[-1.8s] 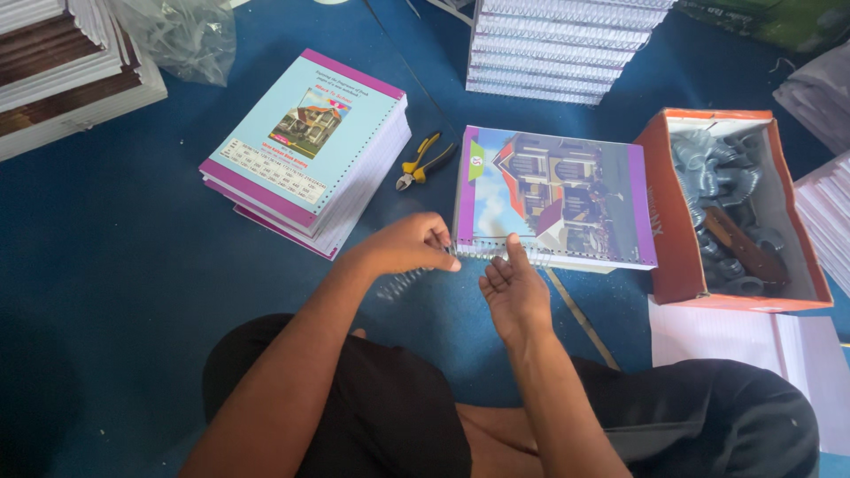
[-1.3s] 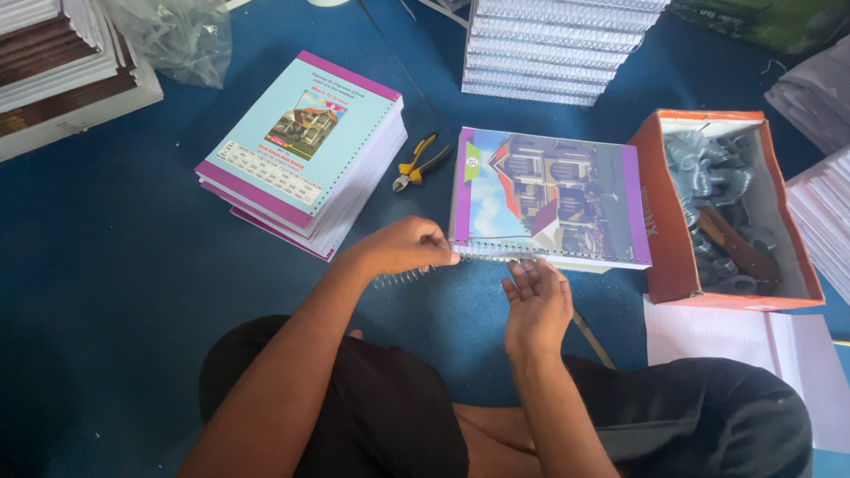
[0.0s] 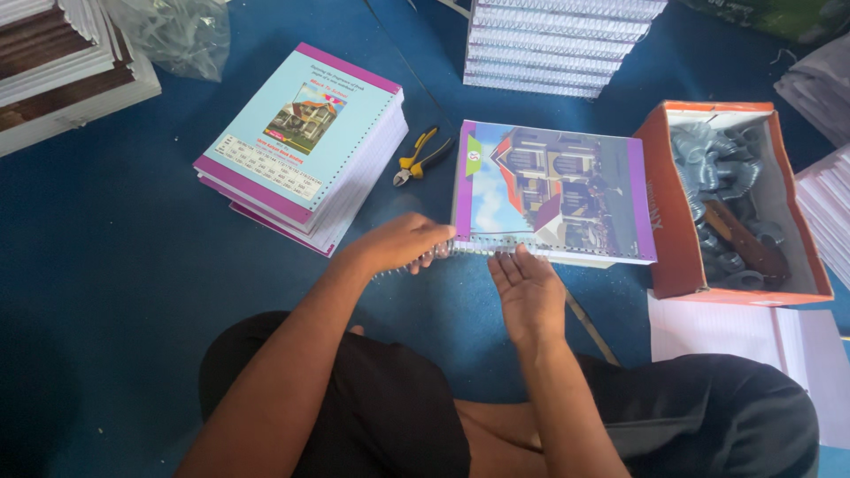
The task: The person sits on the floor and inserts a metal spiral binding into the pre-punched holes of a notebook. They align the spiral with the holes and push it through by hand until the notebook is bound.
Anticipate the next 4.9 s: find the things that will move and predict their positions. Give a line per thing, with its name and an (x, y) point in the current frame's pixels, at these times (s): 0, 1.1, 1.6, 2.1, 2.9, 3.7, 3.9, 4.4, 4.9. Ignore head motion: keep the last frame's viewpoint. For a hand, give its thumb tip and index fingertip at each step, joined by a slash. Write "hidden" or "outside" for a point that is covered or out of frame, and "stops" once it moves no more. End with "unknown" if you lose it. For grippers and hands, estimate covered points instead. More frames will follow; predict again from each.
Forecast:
left hand: (458, 234)/(443, 255) (466, 240)/(448, 254) (462, 249)/(448, 251) (459, 263)/(451, 241) (461, 260)/(450, 246) (450, 260)/(444, 231) (455, 245)/(441, 252) (452, 250)/(441, 246) (461, 221)/(457, 230)
right hand: (527, 248)/(519, 241) (513, 247)/(503, 237) (513, 243)/(502, 239) (521, 238)/(509, 248) (557, 251)/(547, 255) (560, 241)/(530, 254) (537, 245)/(523, 237) (535, 236)/(520, 246) (529, 233)/(510, 249)

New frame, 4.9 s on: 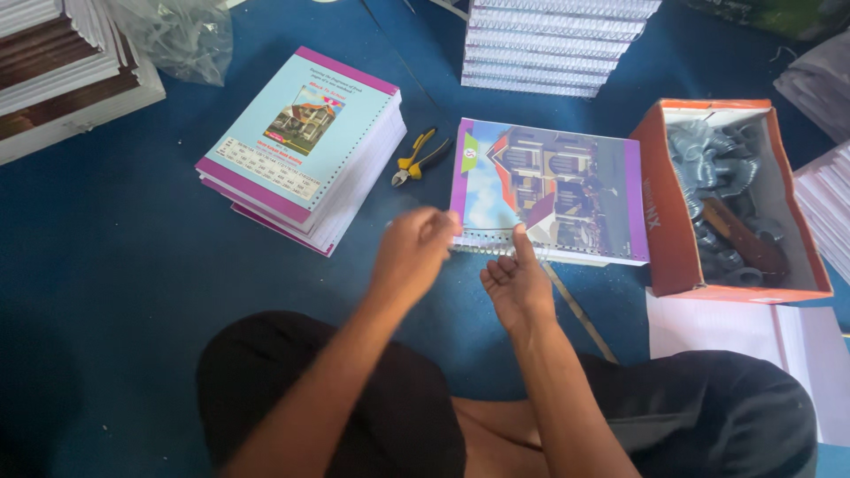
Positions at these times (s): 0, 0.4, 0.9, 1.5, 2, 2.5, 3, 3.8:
left hand: (454, 219)/(451, 228) (453, 230)/(454, 230) (458, 216)/(460, 235) (468, 221)/(473, 241) (467, 222)/(471, 242) (471, 234)/(470, 232) (472, 223)/(473, 242) (470, 221)/(472, 239)
right hand: (523, 231)/(505, 246) (521, 225)/(502, 245) (534, 249)/(526, 243) (538, 246)/(526, 244) (558, 243)/(535, 251) (562, 235)/(536, 250) (563, 240)/(536, 235) (535, 246)/(527, 238)

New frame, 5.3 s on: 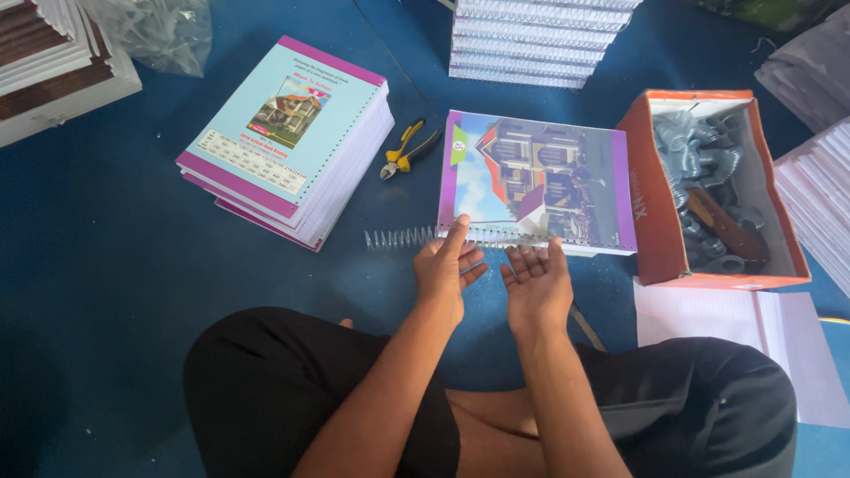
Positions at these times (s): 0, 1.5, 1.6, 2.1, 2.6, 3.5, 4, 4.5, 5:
right hand: (560, 241)/(534, 243) (562, 232)/(533, 230) (559, 240)/(535, 234) (549, 228)/(532, 239) (531, 244)/(528, 237) (536, 235)/(519, 240) (566, 248)/(543, 251) (564, 241)/(543, 248) (567, 229)/(541, 239)

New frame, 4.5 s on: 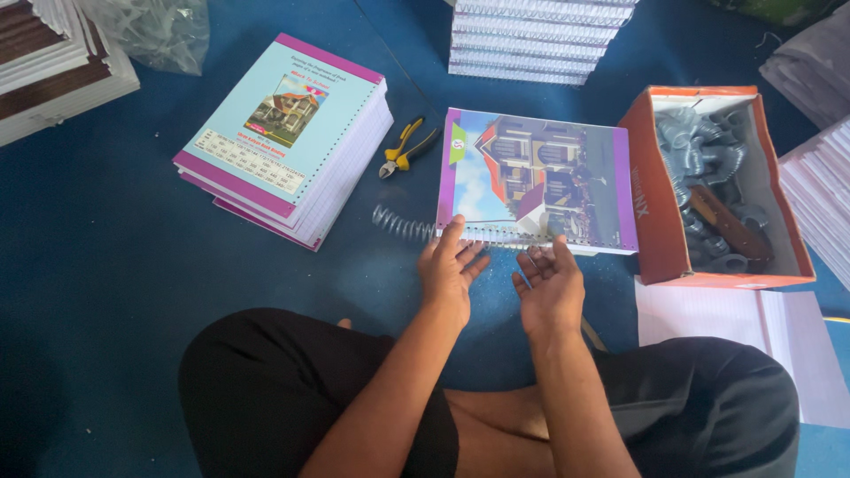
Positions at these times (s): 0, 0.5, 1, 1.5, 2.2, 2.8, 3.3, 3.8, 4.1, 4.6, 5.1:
right hand: (564, 239)/(543, 246) (567, 228)/(541, 238) (544, 240)/(539, 235) (533, 241)/(528, 234) (526, 234)/(519, 239) (560, 257)/(558, 250) (567, 240)/(554, 239) (576, 227)/(551, 241) (631, 248)/(568, 248) (572, 230)/(554, 234) (599, 230)/(549, 235)

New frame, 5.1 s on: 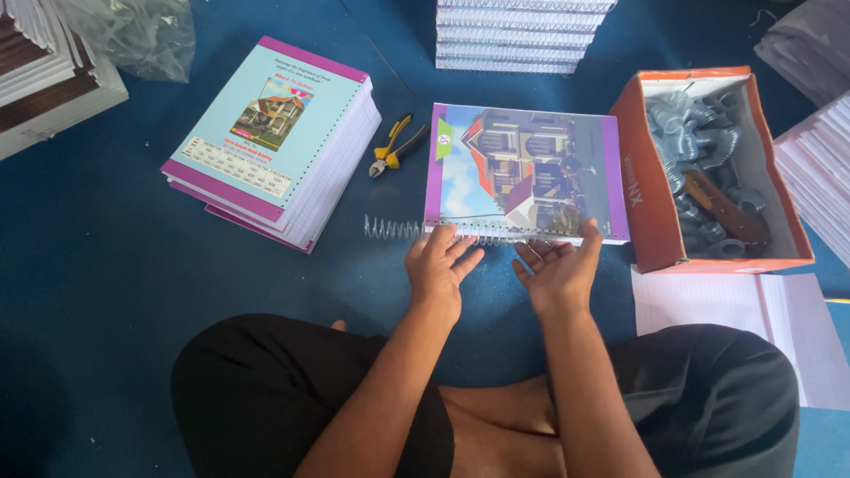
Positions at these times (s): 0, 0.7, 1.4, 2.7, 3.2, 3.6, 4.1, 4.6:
right hand: (590, 222)/(541, 229) (552, 236)/(540, 243) (537, 238)/(525, 232) (561, 247)/(558, 243) (569, 232)/(552, 235) (564, 233)/(543, 233) (550, 225)/(534, 232) (537, 224)/(521, 231)

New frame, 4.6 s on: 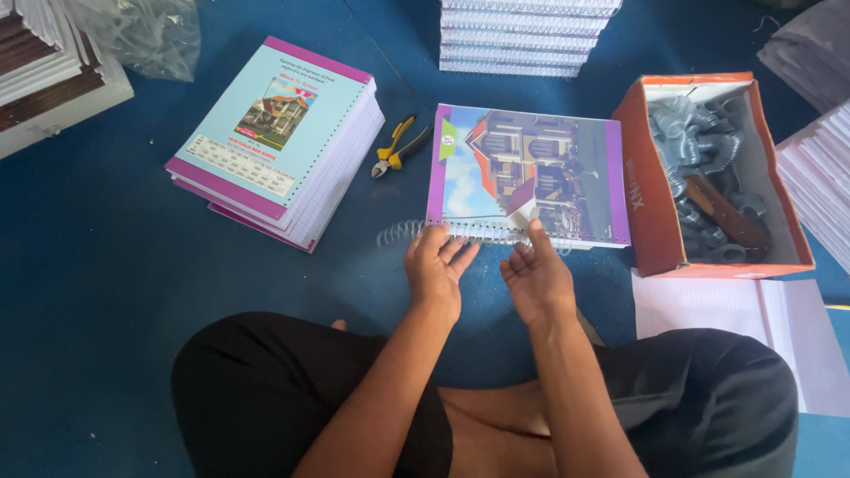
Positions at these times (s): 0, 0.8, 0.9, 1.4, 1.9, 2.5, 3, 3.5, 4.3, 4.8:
right hand: (538, 226)/(523, 233) (540, 226)/(527, 233) (553, 237)/(541, 235) (570, 250)/(568, 247) (576, 227)/(557, 244) (567, 224)/(541, 236) (543, 228)/(526, 233) (532, 231)/(520, 233) (533, 224)/(519, 234) (576, 251)/(572, 246)

